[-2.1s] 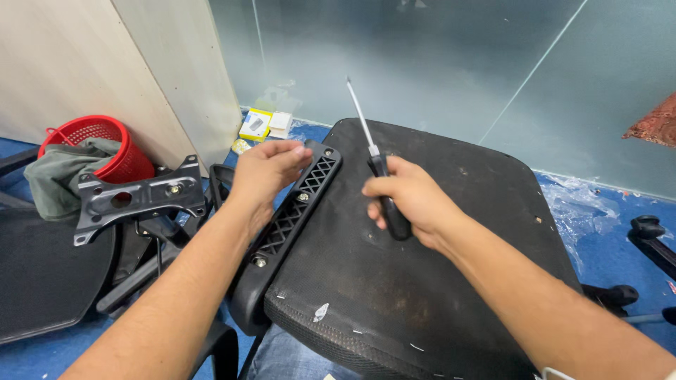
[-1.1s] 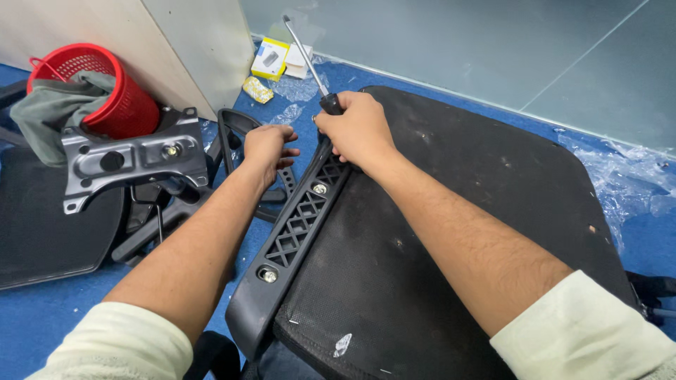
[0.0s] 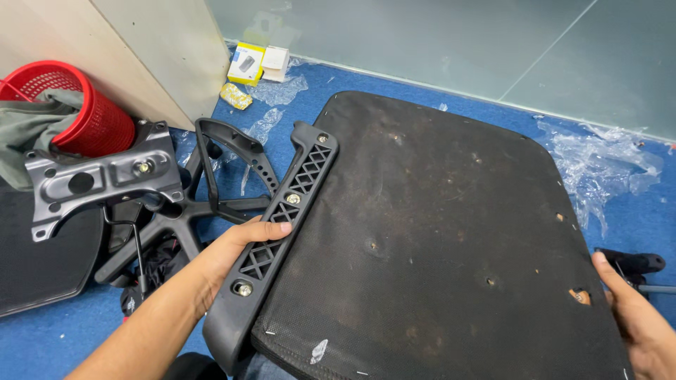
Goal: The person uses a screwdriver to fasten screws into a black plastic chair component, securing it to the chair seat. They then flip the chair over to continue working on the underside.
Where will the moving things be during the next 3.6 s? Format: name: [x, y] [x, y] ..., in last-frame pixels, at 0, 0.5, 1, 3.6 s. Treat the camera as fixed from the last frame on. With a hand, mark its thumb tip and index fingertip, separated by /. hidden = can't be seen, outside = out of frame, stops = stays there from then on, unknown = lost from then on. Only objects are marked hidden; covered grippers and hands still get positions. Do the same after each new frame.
black-handled screwdriver: [481, 158] [558, 190] [488, 147] [386, 143]
black chair seat with attached armrest: [433, 237] [423, 219] [391, 152] [424, 137]
left hand: [283, 228]/[297, 230] [291, 191]/[301, 208] [302, 86]/[307, 99] [361, 108]/[354, 100]
right hand: [597, 260]/[591, 284] [554, 213]/[539, 224] [488, 154]/[479, 162] [383, 128]/[376, 135]

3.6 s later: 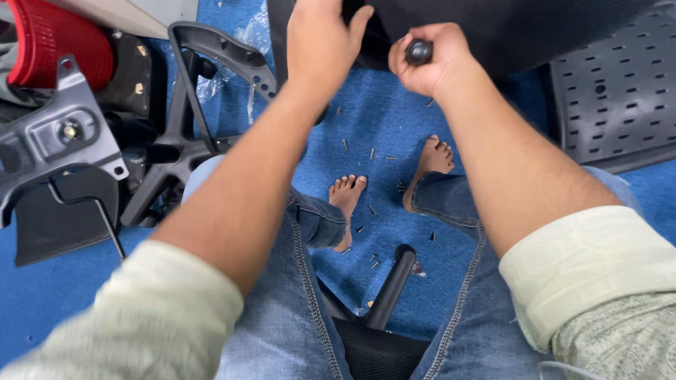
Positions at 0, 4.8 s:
black-handled screwdriver: [419, 52] [424, 157]
right hand: [411, 25]/[400, 42] [413, 158]/[416, 160]

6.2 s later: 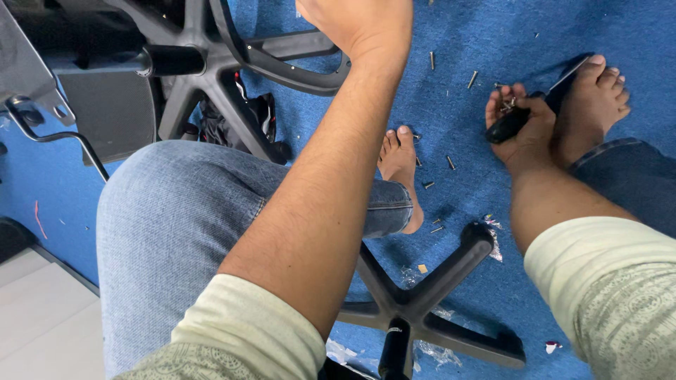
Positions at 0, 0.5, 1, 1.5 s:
black-handled screwdriver: [528, 108] [563, 82] outside outside
right hand: [520, 100]/[518, 91] [598, 43]/[563, 70] outside outside

